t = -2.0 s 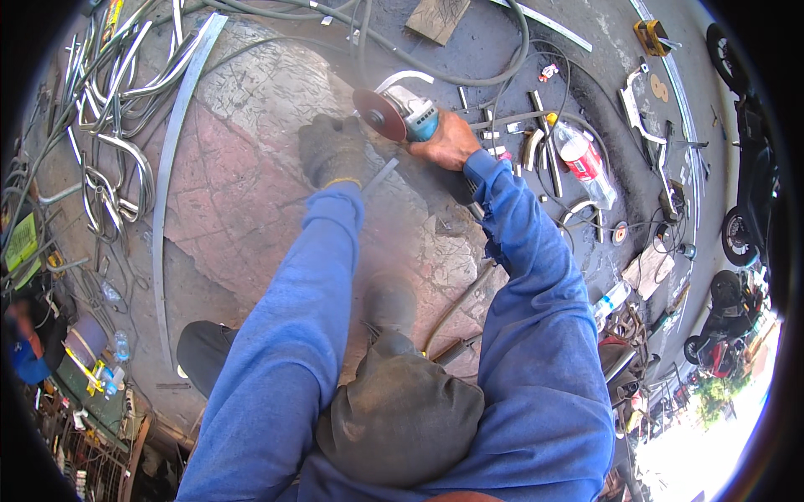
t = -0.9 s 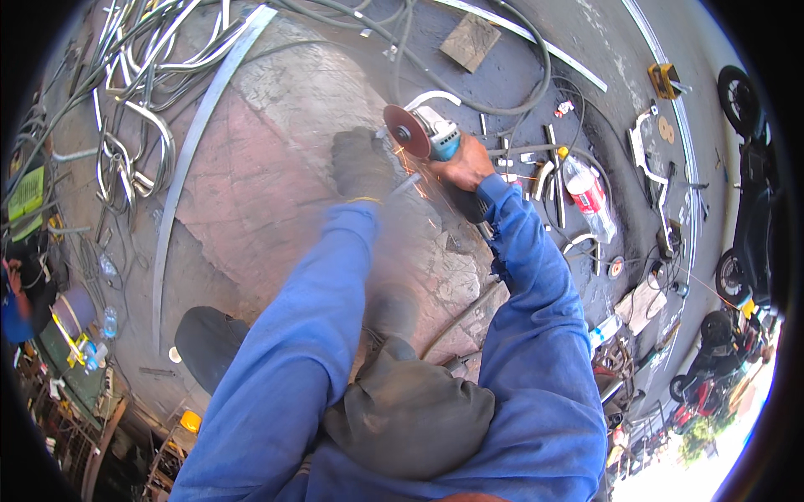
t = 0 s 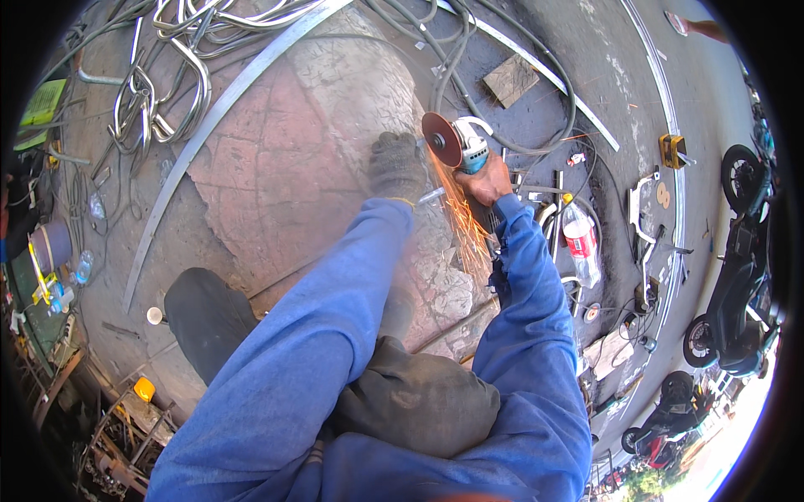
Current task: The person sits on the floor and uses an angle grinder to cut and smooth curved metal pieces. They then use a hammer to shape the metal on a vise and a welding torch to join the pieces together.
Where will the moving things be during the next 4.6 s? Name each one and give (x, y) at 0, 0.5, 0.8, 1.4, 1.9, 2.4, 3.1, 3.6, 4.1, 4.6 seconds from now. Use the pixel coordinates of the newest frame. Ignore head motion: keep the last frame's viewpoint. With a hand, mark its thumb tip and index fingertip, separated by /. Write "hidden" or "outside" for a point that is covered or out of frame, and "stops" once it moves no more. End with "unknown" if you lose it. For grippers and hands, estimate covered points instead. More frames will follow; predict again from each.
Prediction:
blue angle grinder with red disc: (474, 158) (473, 161) (472, 156) (472, 160) (475, 160) (473, 160) (474, 160) (474, 162) (488, 165) (499, 262)
left hand: (416, 149)/(407, 145) (418, 152)/(410, 146) (418, 150)/(410, 146) (417, 151)/(410, 146) (417, 151)/(409, 146) (417, 151)/(410, 145) (416, 152)/(408, 145) (416, 152)/(409, 146) (416, 153)/(409, 147) (441, 298)/(436, 280)
right hand: (457, 175)/(468, 150) (456, 174)/(468, 151) (458, 173)/(470, 151) (460, 168)/(462, 146) (459, 174)/(469, 152) (458, 174)/(470, 150) (458, 173)/(470, 150) (457, 176)/(470, 151) (473, 176)/(482, 162) (506, 244)/(488, 237)

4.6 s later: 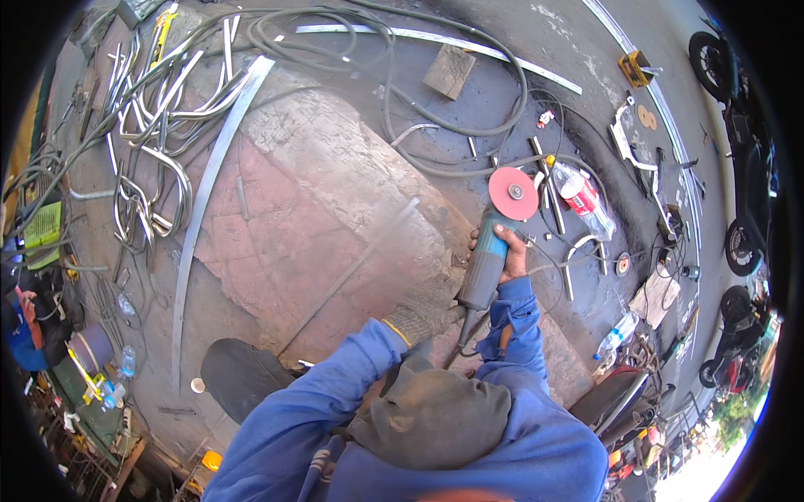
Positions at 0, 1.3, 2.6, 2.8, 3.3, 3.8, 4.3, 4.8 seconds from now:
blue angle grinder with red disc: (491, 248) (456, 273) (443, 296) stops
short curved flat metal strip: hidden (296, 208) (299, 217) (304, 226) (315, 230) (303, 250) (292, 270) (292, 270)
steel hammer with tube handle: hidden hidden hidden hidden hidden (311, 492) (311, 492) (375, 441)
left hand: (451, 302)/(442, 286) (296, 231)/(299, 227) (296, 236)/(278, 222) (315, 238)/(290, 225) (311, 249)/(299, 233) (291, 277)/(288, 275) (269, 471)/(270, 472) (355, 438)/(369, 441)
right hand: (498, 228)/(481, 227) (441, 275)/(463, 260) (479, 441)/(487, 438) (457, 420)/(465, 413) (465, 350)/(470, 335) (322, 273)/(321, 249) (205, 263)/(204, 246) (174, 295)/(174, 280)

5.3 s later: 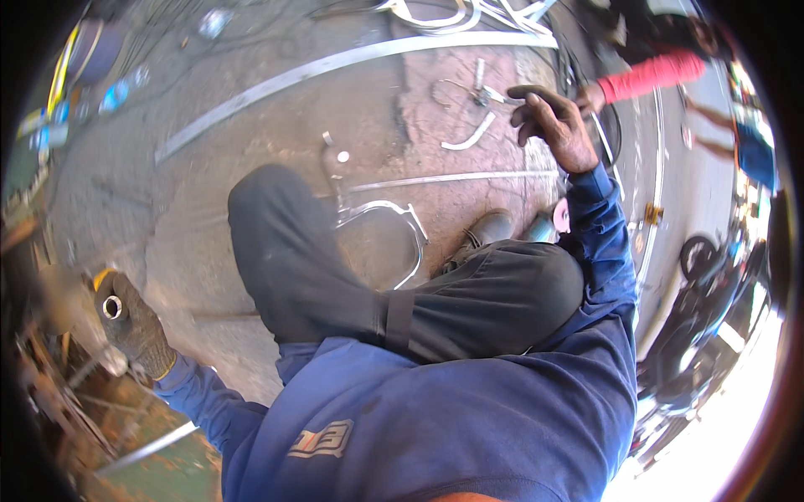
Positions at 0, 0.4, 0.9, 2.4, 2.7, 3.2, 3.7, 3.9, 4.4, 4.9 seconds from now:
short curved flat metal strip: (472, 139) (457, 136) (438, 132) (481, 141) (487, 140) (485, 144) (486, 141) (486, 142) (489, 142) (477, 150)
steel hammer with tube handle: (113, 307) (519, 175) (524, 251) (514, 189) (510, 184) (509, 198) (503, 181) (515, 199) (503, 211) (503, 206)
left hand: (122, 284)/(114, 279) (556, 219)/(573, 220) (477, 135)/(477, 125) (462, 144)/(454, 139) (466, 140)/(461, 134) (461, 138)/(455, 131) (469, 139)/(462, 130) (464, 138)/(460, 127) (462, 154)/(465, 143) (436, 155)/(440, 148)
right hand: (532, 96)/(509, 98) (585, 130)/(545, 121) (537, 232)/(533, 227) (514, 187)/(520, 184) (510, 181)/(516, 181) (507, 190)/(513, 192) (506, 184)/(511, 190) (516, 196)/(515, 203) (505, 210)/(501, 218) (506, 203)/(507, 206)

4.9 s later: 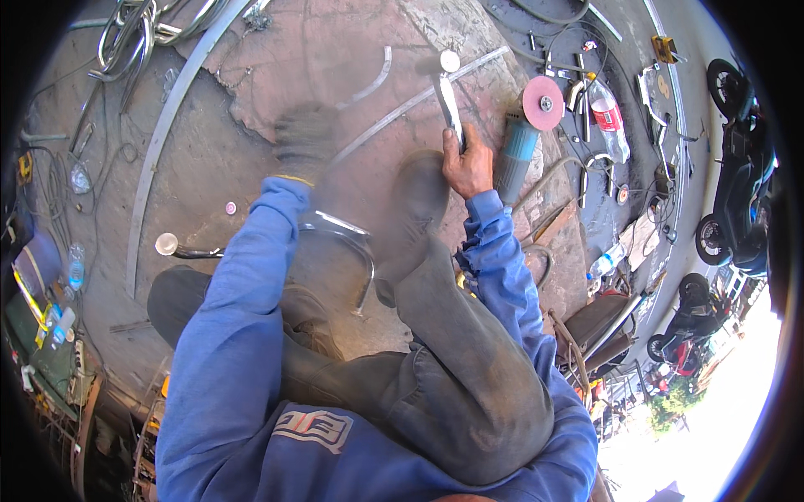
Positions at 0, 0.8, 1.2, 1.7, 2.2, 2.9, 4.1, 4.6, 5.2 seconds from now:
steel hammer with tube handle: (456, 128) (441, 124) (422, 123) (459, 134) (467, 120) (445, 140) (443, 129) (451, 165) (444, 190)
left hand: (327, 126)/(330, 112) (337, 102)/(343, 92) (342, 102)/(348, 91) (343, 107)/(351, 97) (347, 102)/(349, 96) (350, 99)/(339, 94) (365, 94)/(346, 91) (319, 89)/(314, 82) (350, 98)/(336, 93)
right hand: (446, 132)/(453, 132) (428, 131)/(440, 126) (416, 134)/(430, 133) (442, 137)/(453, 142) (449, 125)/(459, 133) (434, 149)/(442, 152) (430, 138)/(445, 135) (442, 172)/(449, 172) (454, 239)/(460, 231)

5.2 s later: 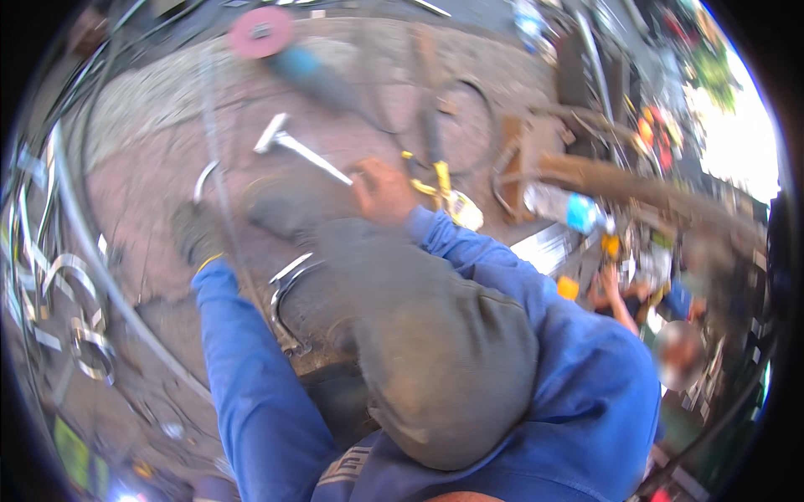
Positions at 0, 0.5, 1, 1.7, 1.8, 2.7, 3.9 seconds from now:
short curved flat metal strip: (202, 179) (138, 240) (143, 335) (100, 293) (117, 264) (142, 293) hidden
yellow and black welding electrode holder: (441, 173) (441, 173) (441, 173) (129, 158) (144, 194) (206, 92) (184, 112)
chrome motorcycle center stand: (284, 280) (284, 280) (284, 280) (284, 280) (284, 280) (284, 280) (183, 357)
welding ground clamp on cable: (109, 252) (109, 252) (109, 252) (109, 252) (109, 252) (109, 252) (92, 205)
left hand: (201, 203)/(195, 210) (145, 255)/(140, 250) (153, 318)/(161, 315) (111, 249)/(122, 225) (141, 228)/(152, 212) (152, 263)/(154, 286) (188, 437)/(192, 439)
right hand: (355, 181)/(351, 170) (507, 163)/(490, 142) (452, 146)/(440, 138) (126, 178)/(155, 209) (137, 179)/(166, 195) (187, 107)/(201, 101) (95, 147)/(88, 154)

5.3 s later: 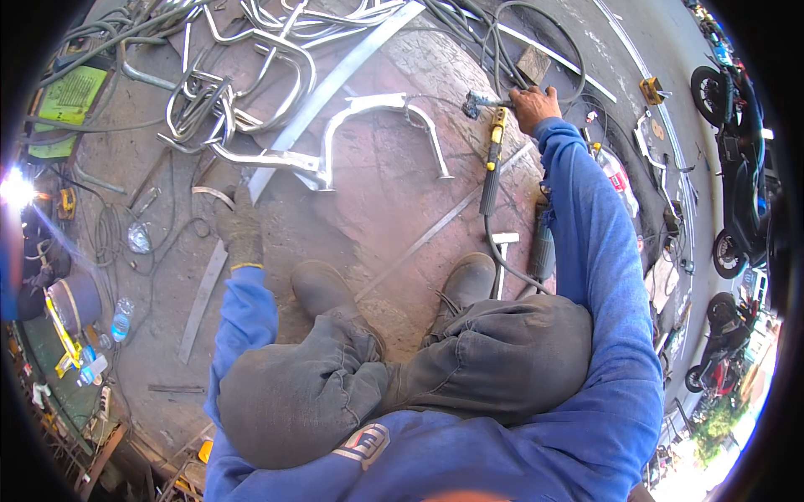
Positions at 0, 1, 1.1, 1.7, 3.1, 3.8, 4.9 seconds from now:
short curved flat metal strip: (216, 193) (206, 166) (204, 167) (208, 162) (304, 69) (310, 89) hidden
welding ground clamp on cable: (479, 103) (446, 85) (447, 86) (460, 122) (460, 122) hidden hidden
thin welding rod: hidden hidden hidden hidden (376, 42) (372, 51) (427, 9)
left hand: (241, 182)/(238, 193) (226, 155)/(205, 153) (225, 155)/(203, 153) (225, 157)/(220, 164) (291, 95)/(298, 93) (300, 112)/(300, 111) (335, 136)/(326, 124)
right hand: (523, 111)/(517, 102) (481, 77)/(463, 70) (478, 80)/(461, 72) (539, 75)/(524, 55) (434, 52)/(432, 58) (371, 47)/(353, 46) (410, 24)/(406, 19)

